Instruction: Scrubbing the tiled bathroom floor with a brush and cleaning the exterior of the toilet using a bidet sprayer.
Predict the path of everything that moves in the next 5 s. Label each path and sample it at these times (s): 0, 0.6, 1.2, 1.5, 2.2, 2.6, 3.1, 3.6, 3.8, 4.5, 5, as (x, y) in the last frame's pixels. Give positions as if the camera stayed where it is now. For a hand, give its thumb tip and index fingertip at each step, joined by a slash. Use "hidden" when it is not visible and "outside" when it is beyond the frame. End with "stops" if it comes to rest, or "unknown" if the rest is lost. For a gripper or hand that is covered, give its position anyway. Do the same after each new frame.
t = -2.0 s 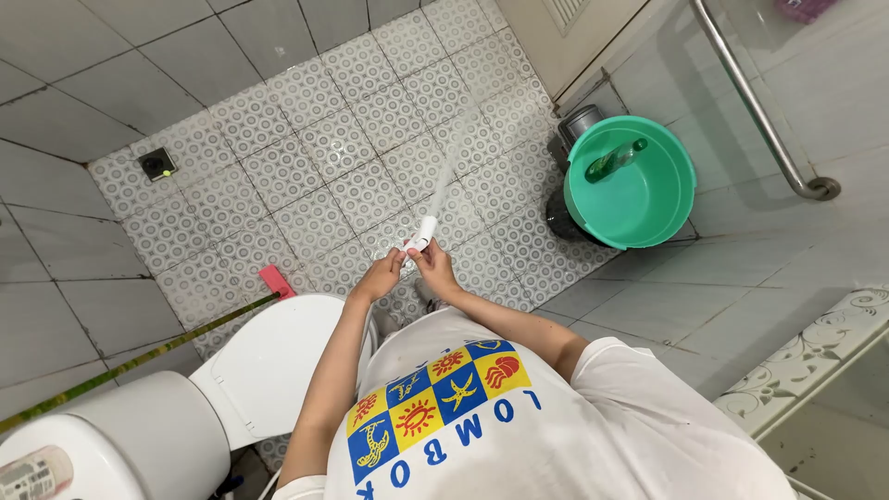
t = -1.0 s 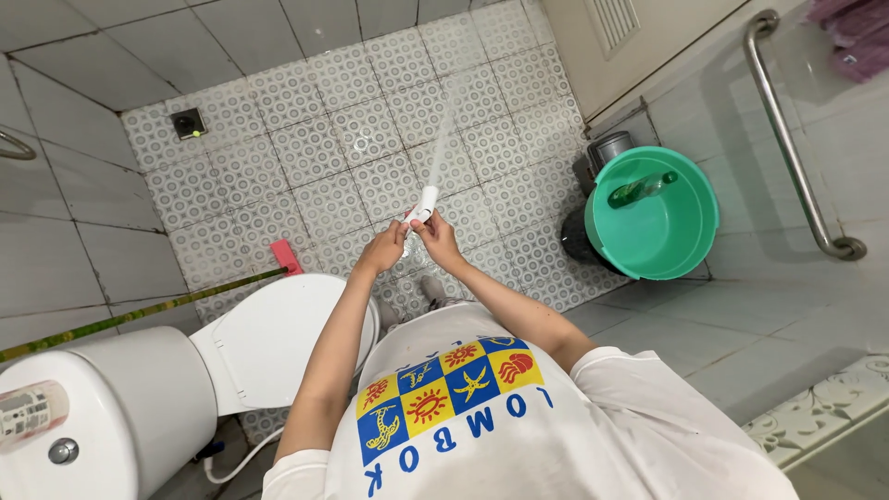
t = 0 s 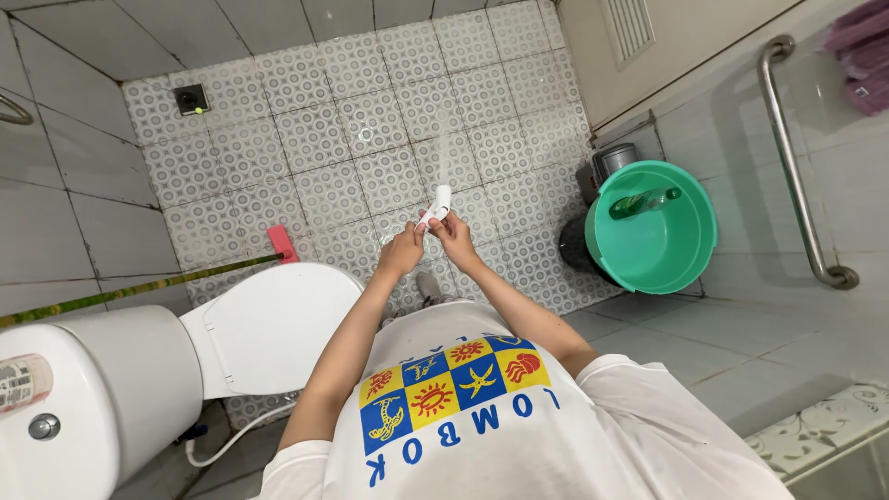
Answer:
white bidet sprayer: (439, 206) (438, 202) (434, 206) (436, 211) (385, 204) (389, 214) (365, 237) (361, 244) (387, 246) (440, 255) (413, 258)
left hand: (422, 224)/(414, 233) (421, 222)/(414, 230) (420, 227)/(411, 235) (423, 231)/(413, 240) (380, 228)/(373, 242) (382, 237)/(375, 251) (367, 257)/(366, 274) (365, 263)/(362, 280) (379, 260)/(372, 276) (421, 267)/(418, 273) (399, 267)/(395, 279)
right hand: (431, 218)/(428, 208) (431, 216)/(428, 203) (431, 218)/(424, 208) (435, 222)/(424, 213) (386, 215)/(375, 211) (390, 223)/(380, 222) (369, 243)/(357, 246) (365, 247)/(353, 253) (386, 246)/(379, 250) (428, 258)/(431, 261) (410, 256)/(404, 261)

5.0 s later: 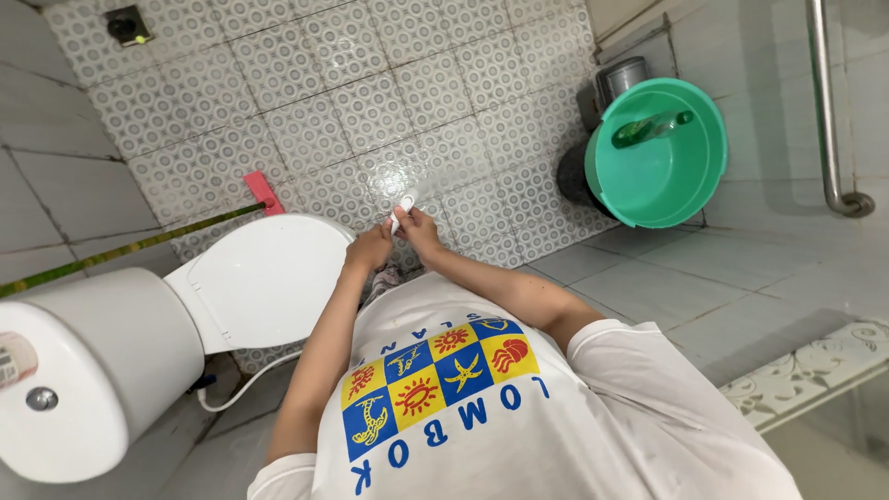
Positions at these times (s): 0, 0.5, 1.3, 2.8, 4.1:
white bidet sprayer: (401, 210) (351, 189) (300, 194) outside hidden
pink floor brush with long green handle: (136, 247) (136, 247) (136, 247) (136, 247) (30, 289)
left hand: (387, 221)/(384, 232) (351, 214)/(343, 231) (312, 221)/(310, 235) outside outside
right hand: (398, 208)/(392, 212) (355, 196)/(341, 199) (305, 197)/(291, 202) (253, 326)/(231, 329) (242, 64)/(239, 69)

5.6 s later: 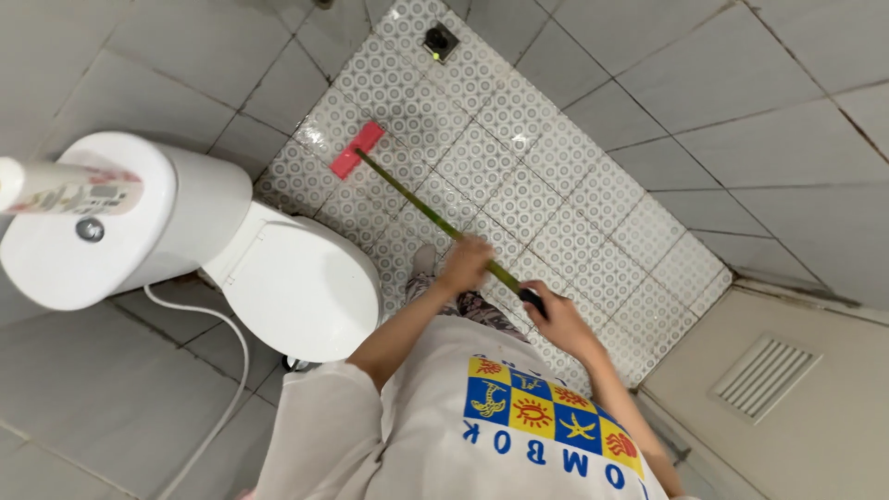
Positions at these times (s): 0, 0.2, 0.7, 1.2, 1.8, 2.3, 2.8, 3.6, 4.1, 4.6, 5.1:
pink floor brush with long green handle: (438, 222) (433, 212) (490, 202) (516, 188) (489, 157) (462, 136) (429, 149) (402, 204) (403, 212) (420, 175) (519, 214)
left hand: (488, 268)/(492, 259) (468, 245)/(460, 238) (517, 243)/(515, 240) (544, 230)/(529, 235) (522, 191)/(510, 193) (494, 175)/(483, 175) (472, 191)/(471, 192) (468, 221)/(459, 230) (463, 232)/(455, 241) (472, 211)/(458, 211) (534, 267)/(540, 270)
right hand: (524, 306)/(521, 287) (507, 303)/(507, 286) (551, 301)/(544, 304) (582, 281)/(580, 303) (572, 228)/(568, 244) (527, 223)/(525, 232) (528, 242)/(527, 251) (557, 240)/(539, 267) (547, 258)/(534, 287) (551, 256)/(526, 279) (634, 346)/(598, 367)

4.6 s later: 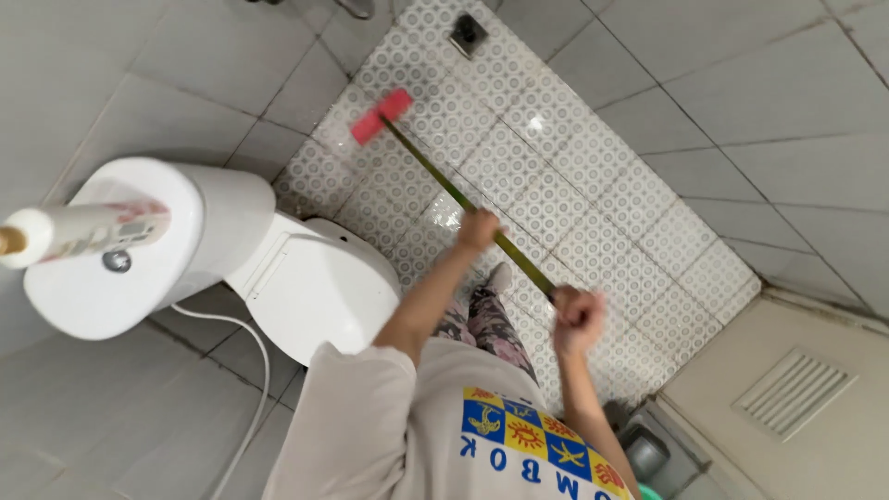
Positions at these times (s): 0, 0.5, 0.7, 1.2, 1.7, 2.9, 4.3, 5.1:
pink floor brush with long green handle: (461, 200) (562, 247) (567, 207) (641, 280) (651, 241) (604, 209) (777, 159) outside
left hand: (508, 230)/(493, 229) (575, 294)/(580, 297) (569, 251)/(569, 253) (613, 328)/(600, 326) (608, 286)/(598, 285) (538, 241)/(539, 243) (676, 171)/(675, 160) (806, 268)/(814, 253)
right hand: (605, 299)/(576, 319) (700, 407)/(656, 424) (653, 361)/(614, 356) (745, 463)/(716, 462) (717, 398)/(668, 397) (589, 311)/(547, 305) (815, 92)/(787, 93) outside

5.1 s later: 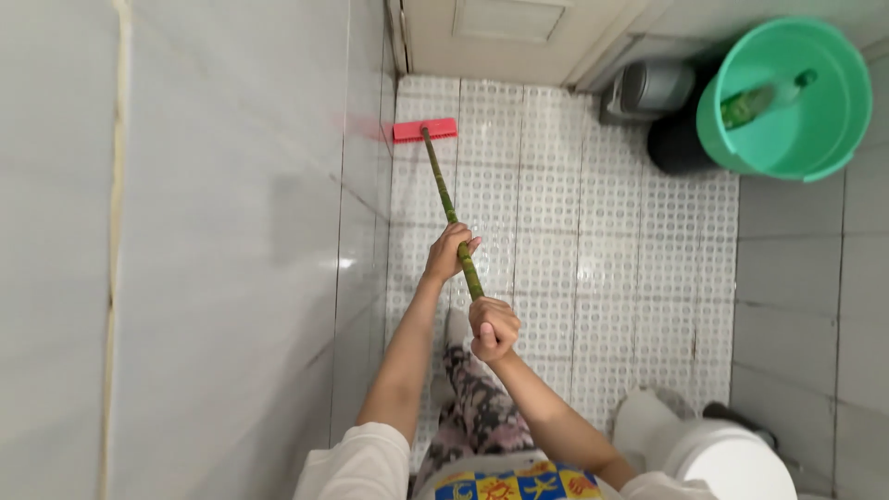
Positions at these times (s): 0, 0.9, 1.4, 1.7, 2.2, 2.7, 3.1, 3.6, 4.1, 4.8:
pink floor brush with long green handle: (454, 225) (478, 331) (470, 212) (472, 170) (541, 304) (536, 295) (532, 239) (532, 177) (521, 274) (519, 239)
left hand: (479, 239)/(463, 245) (499, 317)/(492, 336) (487, 227)/(478, 235) (494, 195)/(478, 197) (572, 308)/(547, 325) (543, 290)/(528, 305) (542, 260)/(530, 271) (531, 214)/(528, 209) (534, 319)/(527, 310) (516, 284)/(515, 289)
right hand: (485, 320)/(481, 331) (540, 454)/(546, 462) (506, 304)/(501, 320) (501, 253)/(499, 271) (661, 401)/(654, 431) (609, 417)/(597, 428) (595, 365)/(591, 382) (564, 273)/(563, 295) (561, 422)/(559, 404) (543, 361)/(549, 346)

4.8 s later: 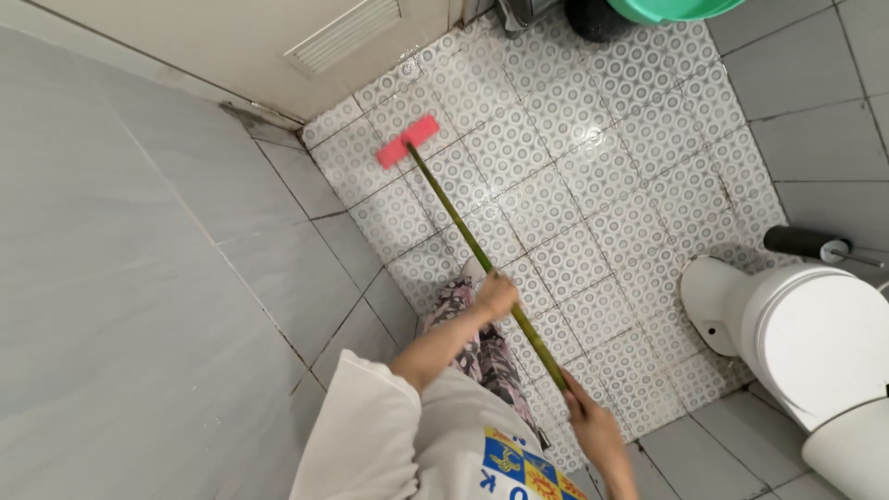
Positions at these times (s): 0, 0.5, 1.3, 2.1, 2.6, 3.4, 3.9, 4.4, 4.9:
pink floor brush with long green handle: (489, 271) (521, 318) (523, 302) (542, 278) (588, 363) (612, 416) (526, 269) (597, 311) (467, 228)
left hand: (512, 305)/(514, 308) (543, 358)/(540, 357) (536, 335)/(537, 334) (552, 321)/(551, 320) (600, 411)/(598, 410) (621, 459)/(619, 457) (538, 315)/(537, 313) (606, 356)/(602, 354) (482, 270)/(474, 263)
right hand: (566, 394)/(566, 370) (609, 460)/(610, 435) (589, 446)/(590, 425) (605, 426)/(605, 409) outside outside (582, 417)/(585, 397) (652, 479)/(656, 465) (519, 353)/(525, 332)

